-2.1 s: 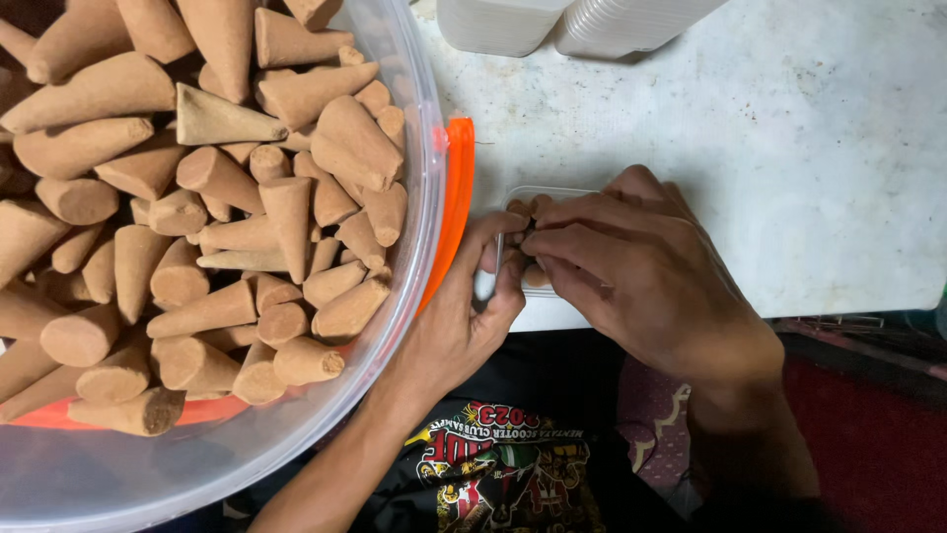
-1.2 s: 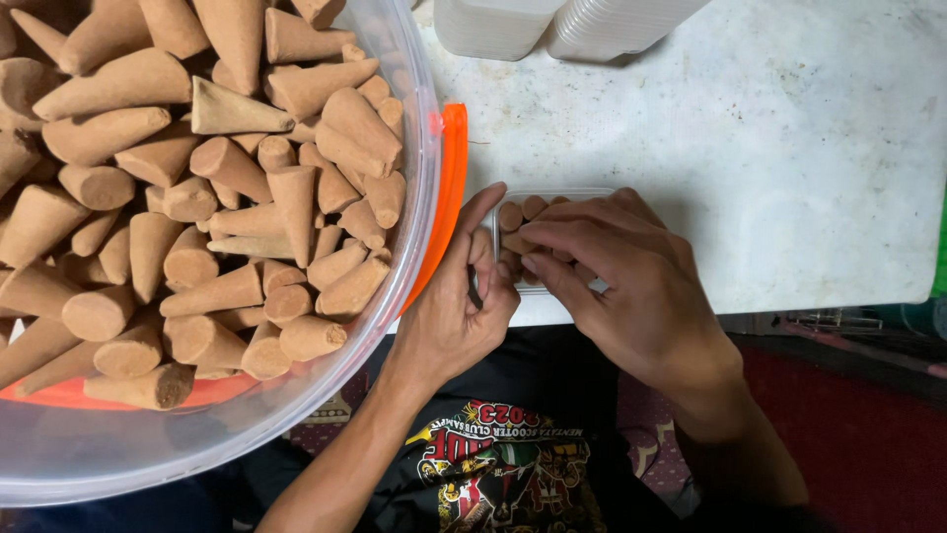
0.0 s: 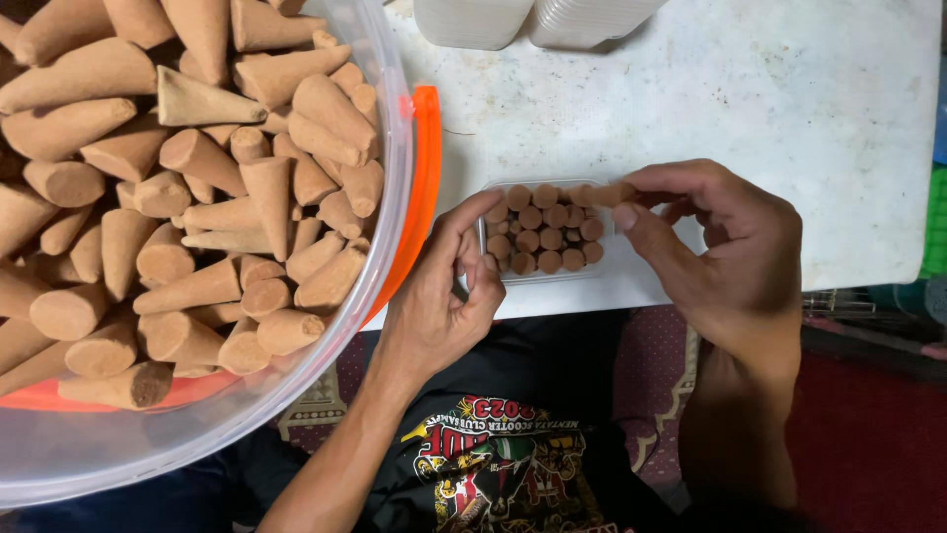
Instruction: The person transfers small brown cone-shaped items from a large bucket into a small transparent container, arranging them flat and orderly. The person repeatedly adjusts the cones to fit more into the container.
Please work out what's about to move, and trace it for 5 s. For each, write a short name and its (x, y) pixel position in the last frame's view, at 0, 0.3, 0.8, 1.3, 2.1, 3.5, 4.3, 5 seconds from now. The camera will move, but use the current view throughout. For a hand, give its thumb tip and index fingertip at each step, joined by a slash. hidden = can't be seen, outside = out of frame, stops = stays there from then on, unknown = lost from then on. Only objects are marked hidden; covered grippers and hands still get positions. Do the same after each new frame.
small transparent plastic container: (545, 230) (550, 225) (552, 227) (549, 227) hidden (559, 249) (559, 257) (558, 260)
small brown cone: (604, 194) (613, 221) (594, 213) (594, 206) hidden hidden hidden (608, 235)
left hand: (490, 256)/(495, 197) (511, 244)/(517, 222) (505, 227)/(508, 212) (519, 227)/(516, 215) (312, 367)/(340, 281) (546, 240)/(545, 214) (523, 233)/(543, 206) (534, 246)/(559, 233)
right hand: (618, 213)/(629, 182) (635, 234)/(638, 201) (610, 223)/(612, 201) (608, 215)/(607, 193) (370, 273)/(367, 242) (562, 243)/(556, 231) (553, 247)/(564, 233) (624, 247)/(631, 230)

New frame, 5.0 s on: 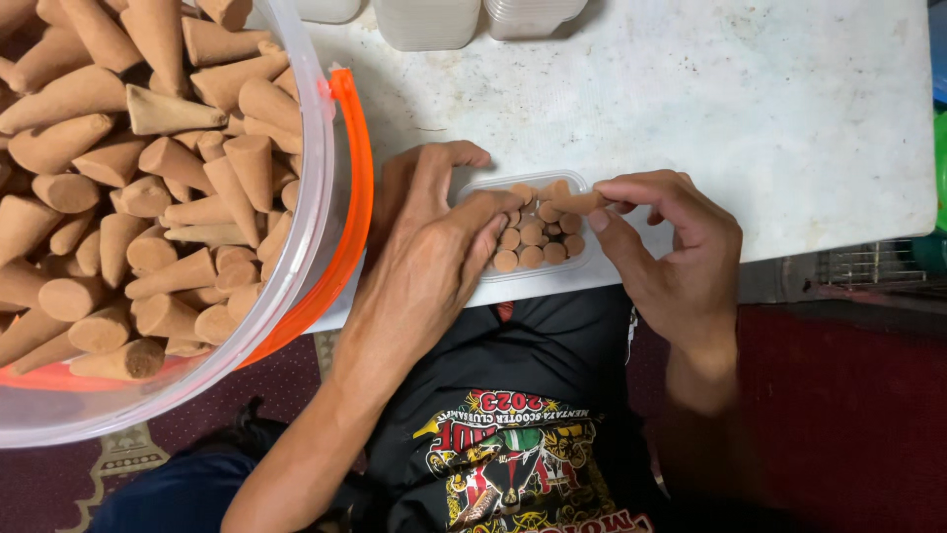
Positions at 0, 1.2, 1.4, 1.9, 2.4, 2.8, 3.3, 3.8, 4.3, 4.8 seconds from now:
small brown cone: (579, 203) (571, 197) (551, 207) (533, 233) (537, 237) (514, 237) (506, 241) hidden hidden hidden
left hand: (498, 215)/(523, 202) (507, 209)/(537, 191) (489, 208)/(519, 189) (471, 211)/(479, 200) (489, 197)/(496, 183) (484, 197)/(491, 188) (473, 194)/(495, 190) (470, 196)/(493, 181) (529, 275)/(495, 207) (486, 253)/(506, 203)
right hand: (596, 213)/(599, 195) (588, 205)/(595, 183) (560, 216)/(565, 197) (541, 224)/(541, 211) (543, 230)/(547, 205) (531, 253)/(531, 237) (523, 259)/(509, 229) (500, 230)/(495, 194) (507, 197)/(497, 180) (508, 181)/(502, 172)

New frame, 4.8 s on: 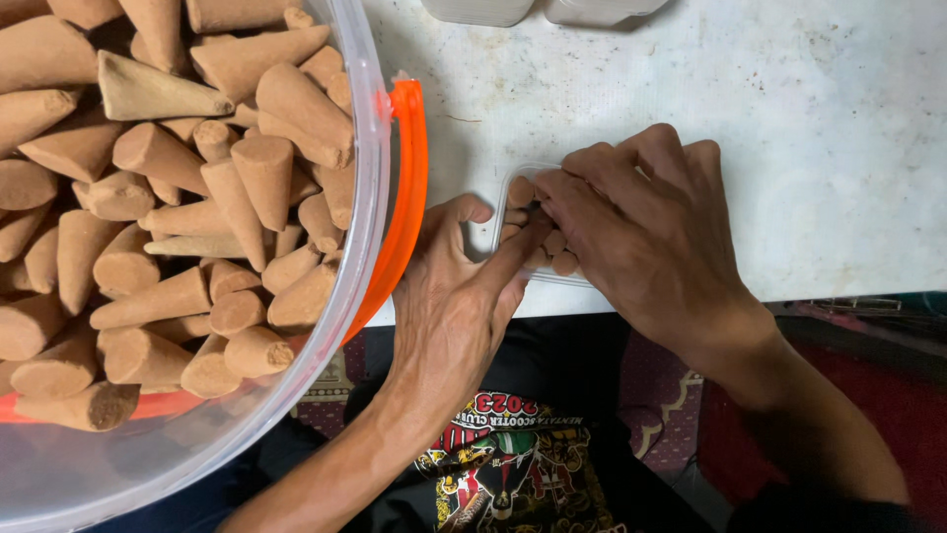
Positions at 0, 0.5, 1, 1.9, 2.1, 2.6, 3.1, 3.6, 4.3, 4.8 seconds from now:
small transparent plastic container: (562, 230) (562, 233) (569, 229) (571, 231) (571, 230) (565, 229) (564, 232) (577, 231) (583, 238) (588, 269)
left hand: (510, 267)/(544, 218) (516, 257)/(545, 229) (516, 290)/(536, 231) (515, 233)/(488, 165) (559, 238)/(561, 215) (548, 241)/(549, 237) (548, 237)/(556, 215) (582, 221)/(588, 193) (565, 223)/(584, 197) (574, 266)/(560, 176)
right hand: (546, 191)/(543, 183) (548, 194)/(538, 176) (619, 193)/(614, 170) (649, 219)/(645, 204) (604, 233)/(610, 210) (581, 226)/(577, 207) (576, 229)/(578, 215) (615, 234)/(647, 166) (634, 233)/(639, 188) (623, 250)/(628, 202)

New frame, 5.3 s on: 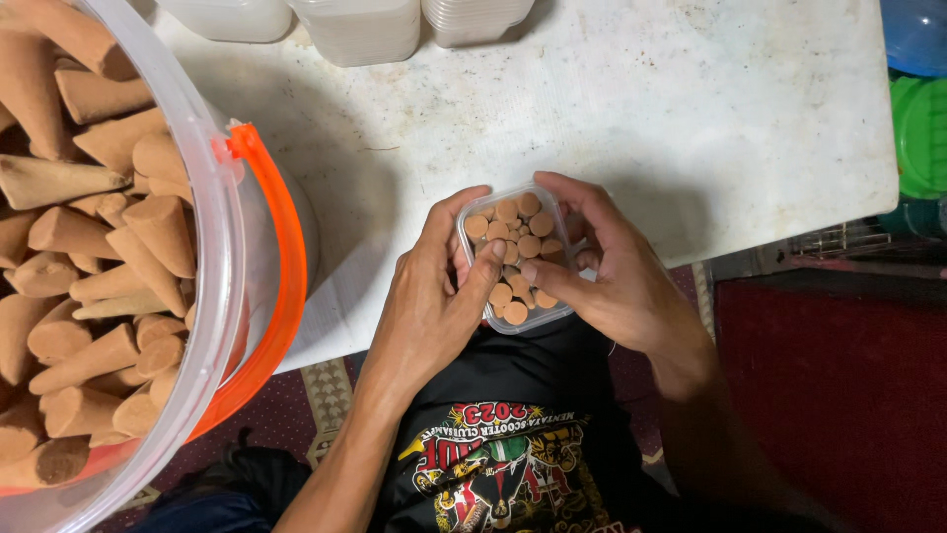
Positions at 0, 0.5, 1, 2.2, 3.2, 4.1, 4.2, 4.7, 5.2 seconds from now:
small transparent plastic container: (516, 258) (517, 256) (512, 251) (512, 250) (507, 251) (497, 247) (498, 247) (508, 241) (532, 244)
left hand: (498, 247)/(490, 192) (498, 251)/(490, 199) (484, 254)/(482, 197) (494, 204)/(497, 188) (478, 243)/(462, 193) (485, 234)/(467, 212) (480, 227)/(469, 212) (477, 232)/(470, 211) (514, 227)/(491, 203)
right hand: (530, 269)/(535, 182) (538, 240)/(541, 179) (512, 247)/(532, 168) (547, 231)/(540, 215) (551, 268)/(549, 204) (510, 211)/(510, 167) (524, 212)/(516, 173) (577, 207)/(554, 188) (586, 208)/(568, 191)

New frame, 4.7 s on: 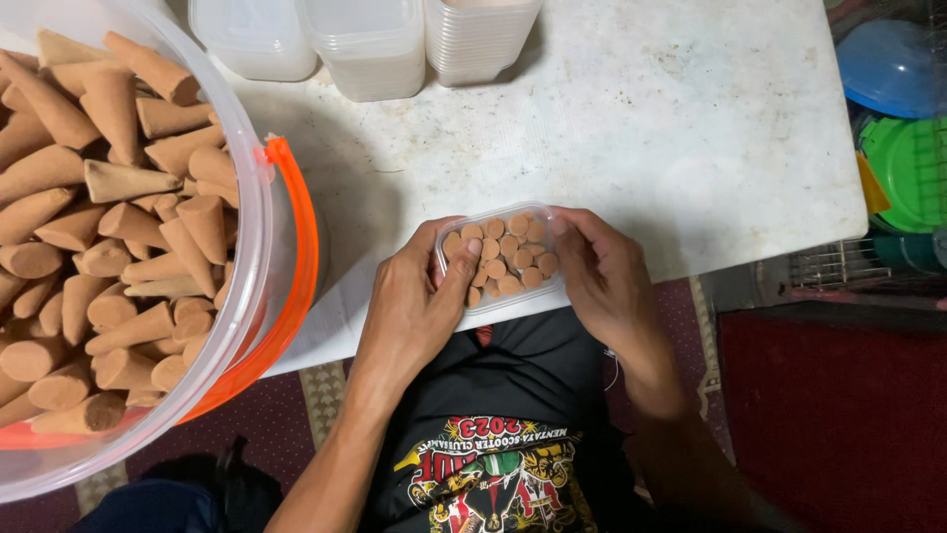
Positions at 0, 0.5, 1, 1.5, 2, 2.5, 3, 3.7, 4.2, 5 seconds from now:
small transparent plastic container: (502, 256) (522, 258) (530, 265) (521, 261) (522, 261) (518, 264) (521, 259) stops
left hand: (472, 246)/(468, 230) (504, 241)/(486, 221) (517, 238)/(514, 228) (502, 232)/(483, 198) (534, 315)/(522, 240) (528, 303)/(496, 219) (525, 298)/(507, 239) (525, 299)/(499, 247) (520, 296)/(500, 246) (523, 299)/(498, 237)
right hand: (563, 227)/(544, 211) (571, 227)/(556, 213) (560, 226)/(555, 220) (582, 230)/(578, 202) (555, 265)/(552, 236) (525, 261)/(515, 238) (575, 262)/(578, 268) (533, 278)/(537, 263) (549, 275)/(547, 268) (524, 277)/(537, 222)

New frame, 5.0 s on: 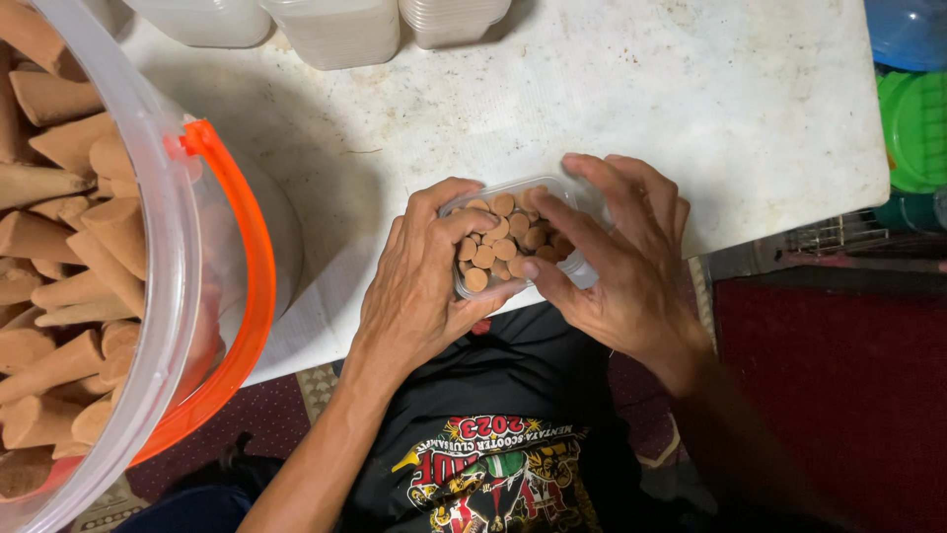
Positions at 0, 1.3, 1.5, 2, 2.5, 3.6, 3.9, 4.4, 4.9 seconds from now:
left hand: (519, 284)/(488, 217) (515, 286)/(488, 220) (526, 285)/(487, 219) (522, 293)/(484, 224) (524, 286)/(468, 218) (518, 293)/(448, 195) (517, 289)/(449, 196) (517, 283)/(463, 196) (515, 278)/(462, 195)
right hand: (519, 260)/(532, 198) (550, 255)/(561, 237) (523, 273)/(541, 235) (498, 282)/(504, 243) (501, 245)/(497, 227) (501, 229)/(476, 212) (512, 216)/(490, 200) (539, 233)/(501, 217) (555, 226)/(526, 209)

